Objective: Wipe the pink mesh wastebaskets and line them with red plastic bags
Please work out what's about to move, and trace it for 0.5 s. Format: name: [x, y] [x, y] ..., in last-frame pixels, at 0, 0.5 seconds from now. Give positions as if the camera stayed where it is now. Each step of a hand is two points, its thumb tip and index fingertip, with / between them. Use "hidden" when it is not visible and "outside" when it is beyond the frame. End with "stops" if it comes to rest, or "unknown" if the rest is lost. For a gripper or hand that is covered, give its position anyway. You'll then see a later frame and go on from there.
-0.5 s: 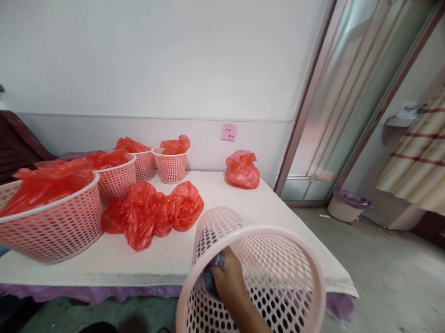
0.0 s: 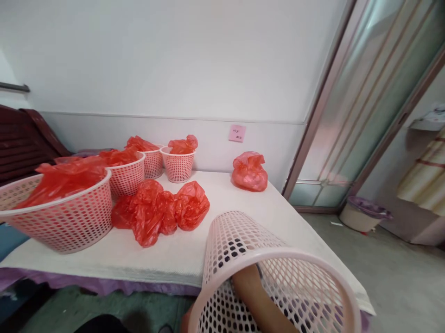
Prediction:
gray-blue cleaning cloth: [240, 264] [247, 290]
right hand: [232, 266]/[223, 255] [240, 318]/[243, 325]

